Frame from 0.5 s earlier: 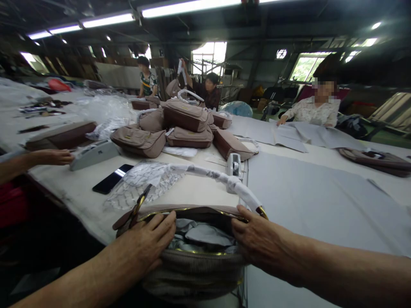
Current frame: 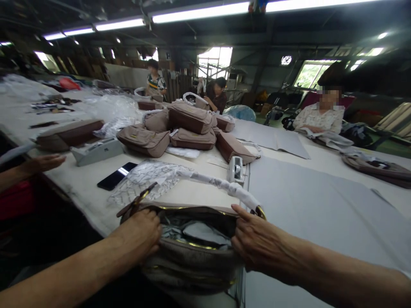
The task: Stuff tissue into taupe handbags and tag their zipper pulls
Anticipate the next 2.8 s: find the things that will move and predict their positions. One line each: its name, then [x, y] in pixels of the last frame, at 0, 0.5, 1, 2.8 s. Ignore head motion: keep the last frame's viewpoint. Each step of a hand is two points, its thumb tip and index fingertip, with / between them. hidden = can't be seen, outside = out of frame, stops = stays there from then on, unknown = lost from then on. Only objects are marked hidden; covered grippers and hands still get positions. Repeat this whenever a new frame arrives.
taupe handbag with wrapped handle: [193, 255] [185, 243] [186, 245] [198, 220]
grey-white tissue paper sheet: [196, 233] [169, 226] [168, 225] hidden
left hand: [155, 244]/[154, 238] [238, 238]/[243, 238] [239, 229]/[242, 229] [146, 211]/[146, 193]
right hand: [244, 254]/[246, 250] [253, 235]/[252, 215] [249, 234]/[248, 218] [222, 231]/[219, 206]

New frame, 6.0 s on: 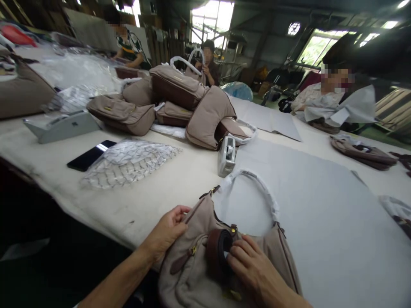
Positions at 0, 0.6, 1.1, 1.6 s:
taupe handbag with wrapped handle: [225, 269] [193, 253] [187, 253] [177, 258]
rolled brown shoulder strap: [219, 252] [198, 186] [201, 192] [197, 201]
left hand: [190, 231]/[192, 214] [198, 234]/[202, 222] [172, 234]/[162, 242] [158, 254]/[151, 259]
right hand: [231, 271]/[225, 265] [218, 205]/[215, 201] [203, 190]/[204, 185] [198, 207]/[198, 197]

